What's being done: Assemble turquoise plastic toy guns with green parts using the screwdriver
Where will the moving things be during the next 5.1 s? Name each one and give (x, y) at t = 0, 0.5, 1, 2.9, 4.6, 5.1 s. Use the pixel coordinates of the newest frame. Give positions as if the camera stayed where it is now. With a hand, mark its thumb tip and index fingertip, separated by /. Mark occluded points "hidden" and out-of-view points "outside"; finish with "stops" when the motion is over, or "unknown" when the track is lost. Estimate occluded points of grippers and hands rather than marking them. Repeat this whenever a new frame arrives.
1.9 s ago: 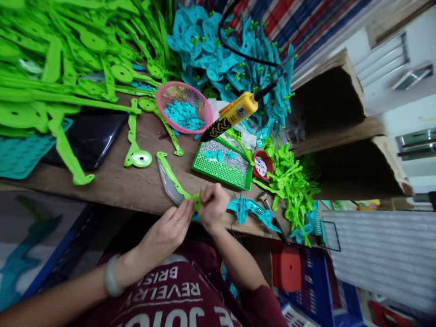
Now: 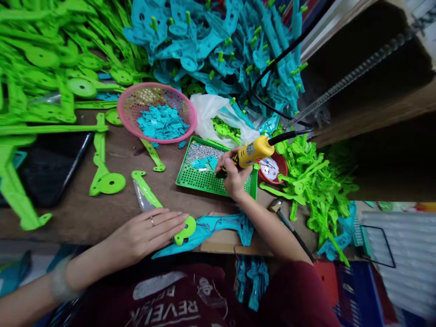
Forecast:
turquoise plastic toy body: (240, 225) (240, 225) (240, 225) (240, 225) (240, 225) (226, 232)
green plastic arm cover: (158, 205) (158, 205) (158, 205) (158, 205) (158, 205) (141, 195)
yellow electric screwdriver: (248, 154) (186, 277) hidden (210, 185) (170, 126) (292, 161)
left hand: (168, 235)/(185, 228) (165, 229)/(183, 225) (167, 233)/(184, 226) (185, 261)/(201, 241) (182, 250)/(199, 233) (195, 229)/(198, 213)
right hand: (226, 158)/(234, 151) (175, 274)/(191, 239) unknown

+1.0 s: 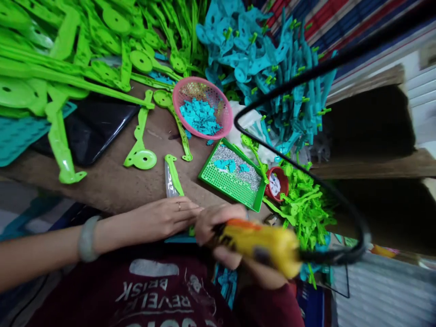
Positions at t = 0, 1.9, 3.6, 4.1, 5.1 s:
turquoise plastic toy body: (181, 239) (181, 239) (181, 239) (227, 229) (206, 215)
green plastic arm cover: (178, 186) (178, 186) (178, 186) (161, 177) (142, 167)
yellow electric screwdriver: hidden (277, 196) (218, 127) (307, 188) (171, 74)
left hand: (185, 221)/(201, 219) (195, 250)/(210, 235) (194, 239)/(210, 228) (204, 223)/(209, 209) (196, 230)/(199, 211)

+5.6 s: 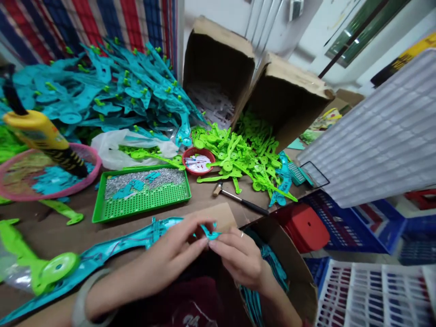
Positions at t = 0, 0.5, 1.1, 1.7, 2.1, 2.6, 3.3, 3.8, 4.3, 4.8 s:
green plastic arm cover: (31, 261) hidden hidden (18, 260) stops
green plastic arm with round hub: hidden hidden hidden (208, 183) (134, 225) (111, 314) (121, 316) outside (136, 324) (141, 322)
left hand: (204, 231)/(215, 218) (207, 232)/(210, 232) (239, 169)/(236, 165) (198, 187)/(198, 191) (143, 236)/(152, 222) (127, 314)/(129, 320) (150, 304)/(136, 320) (159, 295)/(147, 319) (169, 311)/(154, 326) (173, 302)/(158, 323)
right hand: (220, 259)/(209, 251) (245, 216)/(252, 203) (234, 216)/(231, 214) (226, 169)/(228, 169) (179, 193)/(181, 191) (137, 273)/(137, 278) (149, 283)/(151, 283) (154, 288)/(153, 288) (162, 289)/(163, 290) (165, 291)/(167, 288)

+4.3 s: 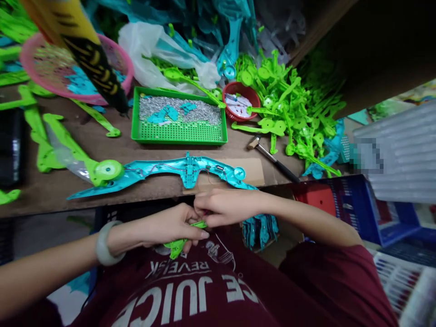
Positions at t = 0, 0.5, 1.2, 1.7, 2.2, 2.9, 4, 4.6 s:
green plastic arm with round hub: (185, 236) (189, 236) (206, 200) (201, 162) (204, 171) (204, 186) (222, 173) (225, 171)
left hand: (211, 237)/(198, 242) (214, 232)/(201, 241) (217, 202)/(217, 207) (204, 179)/(206, 180) (212, 176)/(206, 193) (210, 190)/(209, 204) (217, 183)/(214, 188) (218, 185)/(217, 191)
right hand: (205, 220)/(208, 221) (207, 221)/(210, 220) (231, 187)/(226, 183) (233, 199)/(222, 194) (225, 181)/(218, 179) (220, 186)/(217, 181) (226, 177)/(223, 175) (227, 177)/(226, 179)

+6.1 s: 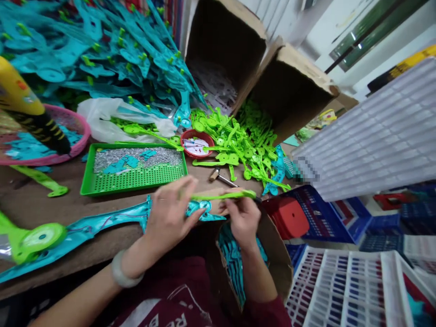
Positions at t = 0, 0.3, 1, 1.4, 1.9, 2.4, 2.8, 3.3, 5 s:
left hand: (201, 207)/(196, 187) (221, 217)/(220, 210) (198, 212)/(199, 213) (199, 218)/(201, 217) (200, 221)/(200, 224) (197, 219)/(197, 226) (194, 217)/(194, 224) (187, 211)/(186, 217) (193, 226)/(199, 219)

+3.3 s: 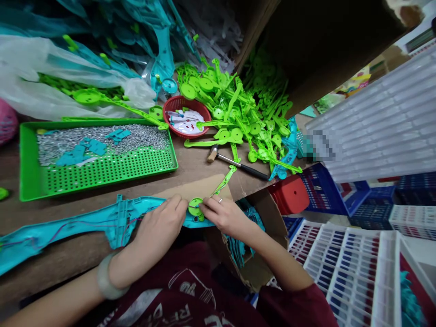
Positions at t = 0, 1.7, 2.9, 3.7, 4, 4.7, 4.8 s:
clear plastic blade insert: hidden outside (222, 195) (219, 205) (220, 200) stops
green plastic arm cover: hidden hidden hidden hidden hidden (297, 92) (286, 134)
left hand: (182, 205)/(182, 212) (191, 220)/(198, 211) (182, 223)/(190, 217) (181, 226)/(193, 222) unknown
right hand: (206, 211)/(200, 206) outside (214, 195)/(218, 192) (221, 196)/(227, 177) (282, 116)/(275, 117) (314, 107)/(307, 103) (299, 153)/(302, 141)

